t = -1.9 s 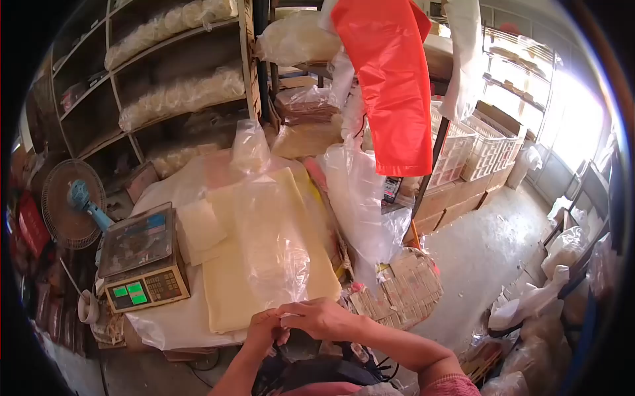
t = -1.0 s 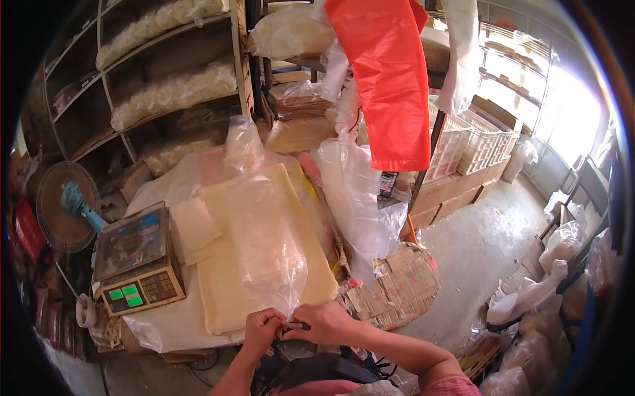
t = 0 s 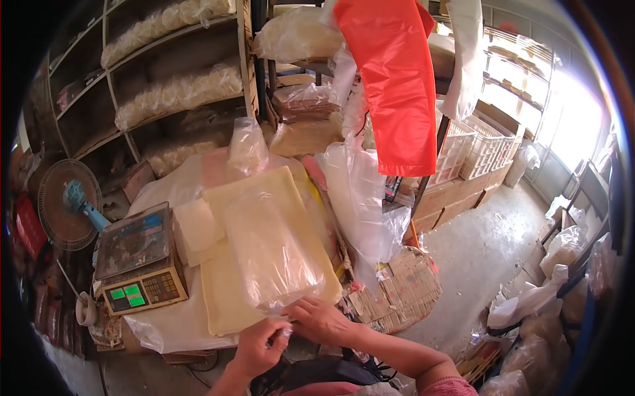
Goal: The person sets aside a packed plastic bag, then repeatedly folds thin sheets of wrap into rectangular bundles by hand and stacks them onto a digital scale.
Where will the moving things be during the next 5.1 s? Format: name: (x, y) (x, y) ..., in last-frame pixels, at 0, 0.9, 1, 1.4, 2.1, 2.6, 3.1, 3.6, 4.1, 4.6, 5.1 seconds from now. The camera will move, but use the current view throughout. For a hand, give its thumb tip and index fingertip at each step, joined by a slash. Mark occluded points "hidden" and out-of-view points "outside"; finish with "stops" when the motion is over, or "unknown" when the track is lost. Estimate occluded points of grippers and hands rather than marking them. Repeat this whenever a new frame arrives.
clear plastic bag packed with folded sheets: (272, 251) (272, 251) (272, 251) (271, 252) (271, 254) (274, 255) (214, 161) (207, 160) stops
small pale sheet strip: (199, 230) (199, 230) (199, 230) (199, 230) (199, 230) (199, 230) (199, 230) (199, 230) (193, 222) (206, 237) (253, 255)
left hand: (287, 336)/(286, 324) (291, 320)/(285, 319) (293, 322)/(286, 319) (288, 322)/(290, 315) (248, 306)/(242, 290) (262, 294)/(265, 286) (179, 202)/(177, 192) (211, 269)/(197, 254) (199, 239)/(180, 240) (198, 252)/(196, 247) (240, 292)/(240, 288)
right hand: (291, 326)/(286, 311) (300, 322)/(292, 313) (303, 323)/(293, 313) (300, 326)/(298, 316) (331, 279)/(331, 271) (303, 272)/(306, 265) (230, 179)/(239, 172) (328, 265)/(323, 257) (367, 280)/(361, 275) (310, 285)/(306, 279) (269, 274)/(275, 279)

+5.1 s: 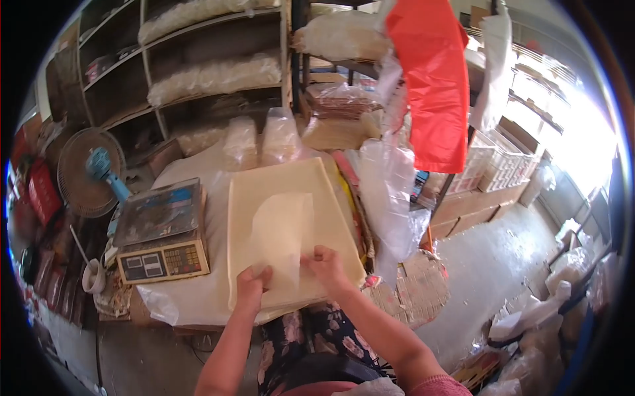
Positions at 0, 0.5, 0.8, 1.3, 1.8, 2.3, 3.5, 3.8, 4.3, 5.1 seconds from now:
small pale sheet strip: (283, 236) (339, 208) (268, 215) (263, 216) (281, 205) stops
small pale sheet piece: hidden (239, 225) (239, 233) (240, 246) (162, 215) stops
large thin cream wrap sheet: (322, 213) (322, 213) (322, 213) (322, 213) (322, 213) (244, 243) (267, 210) (263, 209) (262, 200) (286, 191)
left hand: (269, 269)/(268, 265) (244, 252)/(244, 249) (276, 255)/(277, 249) (243, 263)/(243, 256) (151, 221)/(148, 219) (225, 289)/(221, 280) (289, 294)/(282, 270) stops
right hand: (301, 253)/(305, 258) (339, 210)/(346, 213) (290, 238)/(300, 234) (278, 235)/(277, 233) (291, 228)/(281, 222) (259, 303)/(257, 298) (315, 255)/(302, 241) (328, 252)/(312, 236) (316, 244)/(305, 227) (312, 251)/(308, 235)

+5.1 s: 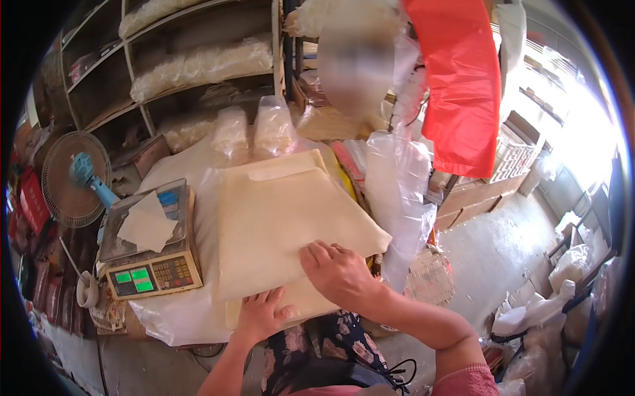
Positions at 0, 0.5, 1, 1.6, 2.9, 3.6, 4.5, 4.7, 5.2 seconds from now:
small pale sheet strip: (283, 169) (283, 169) (283, 169) (295, 181) hidden hidden hidden hidden hidden
large thin cream wrap sheet: (288, 230) (301, 245) (294, 237) (305, 242) (278, 235) (300, 243) (287, 245) (295, 247) (293, 245)
left hand: (292, 309)/(283, 283) (288, 311)/(280, 296) (289, 295)/(295, 277) (284, 208)/(276, 193) (281, 295)/(269, 262) (225, 277)/(211, 259) (273, 284)/(263, 256) (279, 291)/(273, 263) (247, 261)/(241, 245)
right hand: (318, 269)/(311, 251) (311, 292)/(307, 277) (319, 327)/(307, 307) (318, 325)/(307, 305) (307, 222)/(304, 206) (270, 285)/(254, 260) (324, 267)/(335, 250) (311, 276)/(318, 237) (328, 259)/(339, 247)

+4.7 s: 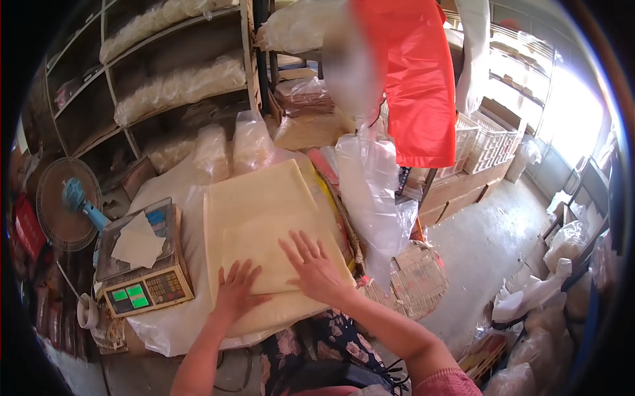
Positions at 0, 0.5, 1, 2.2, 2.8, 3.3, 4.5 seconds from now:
small pale sheet piece: (138, 244) (138, 244) (138, 244) (117, 250) (107, 253) (105, 259) (105, 259)
small pale sheet piece: hidden hidden hidden (138, 235) (130, 240) (114, 250) (114, 250)
large thin cream wrap sheet: (273, 252) (268, 252) (271, 249) (274, 261) (272, 260) (227, 239) (141, 243)
left hand: (265, 297)/(257, 270) (231, 270)/(225, 256) (264, 255)/(249, 238) (138, 261)/(136, 250) (130, 260)/(131, 250) (175, 271)/(169, 254) (188, 301)/(171, 282)
right hand: (292, 279)/(295, 242) (305, 262)/(317, 250) (291, 246)/(292, 223) (294, 272)/(310, 252) (296, 275)/(306, 256) (239, 266)/(236, 242) (228, 324)/(231, 323)

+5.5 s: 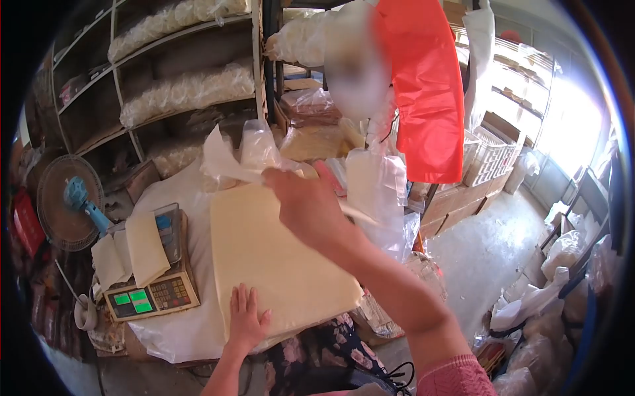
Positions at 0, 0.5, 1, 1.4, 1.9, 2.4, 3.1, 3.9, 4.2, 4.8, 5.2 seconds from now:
small pale sheet piece: (107, 261) (107, 261) (103, 263) (239, 219) hidden hidden hidden hidden hidden hidden hidden
large thin cream wrap sheet: (288, 183) (263, 259) (269, 257) (279, 262) (272, 282) (271, 255) (289, 261) (269, 262) (272, 261) stops
left hand: (269, 314)/(252, 292) (154, 281)/(142, 266) (96, 279)/(94, 279) (206, 263)/(214, 247) (185, 288)/(184, 265) (270, 313)/(261, 286) (217, 291)/(209, 276) (245, 292)/(228, 273) (258, 303)/(251, 277) (253, 264)/(237, 248) (258, 265)/(244, 246)
right hand: (278, 203)/(267, 186) (302, 333)/(287, 317) (318, 322)/(301, 310) (321, 335)/(309, 324) (299, 269)/(295, 265) (283, 238)/(281, 226) (261, 289)/(246, 267) (306, 273)/(315, 262) (300, 285)/(297, 249) (303, 248)/(317, 244) (291, 257)/(295, 235)

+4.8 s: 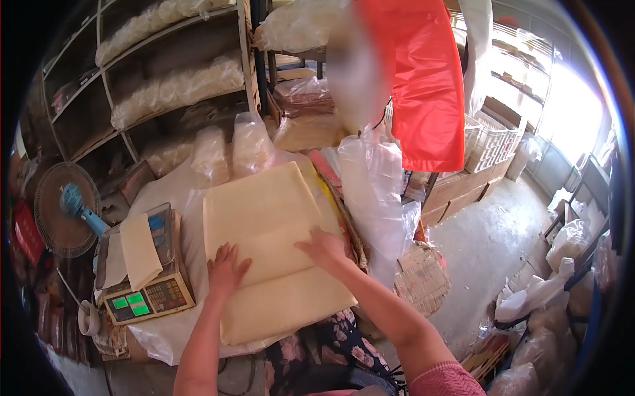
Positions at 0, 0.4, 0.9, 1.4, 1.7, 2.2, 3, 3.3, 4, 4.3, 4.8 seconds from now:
small pale sheet piece: (114, 260) (114, 260) (114, 260) (114, 260) (114, 260) (114, 260) (114, 260) (112, 261) (158, 185) (245, 226) hidden
large thin cream wrap sheet: (273, 255) (270, 259) (223, 248) (139, 247) stops
large thin cream wrap sheet: hidden hidden (250, 261) (250, 261) (250, 261) (250, 258) (225, 244) (245, 260) (277, 260) (283, 268) (267, 261)
left hand: (246, 262)/(230, 245) (251, 263)/(237, 244) (225, 290)/(201, 263) (132, 264)/(121, 251) (159, 301)/(142, 284) (220, 328)/(217, 314) (146, 308)/(141, 299) (119, 289)/(118, 276) (157, 244)/(163, 229) (226, 264)/(239, 255) (219, 295)/(209, 273)
right hand: (297, 244)/(311, 238) (285, 253)/(288, 230) (257, 279)/(257, 263) (271, 301)/(267, 293) (248, 329)/(247, 327) (245, 301)/(245, 287) (269, 288)/(247, 279) (289, 333)/(271, 323) (318, 323)/(305, 309) (335, 324)/(320, 315) (281, 232)/(282, 232)

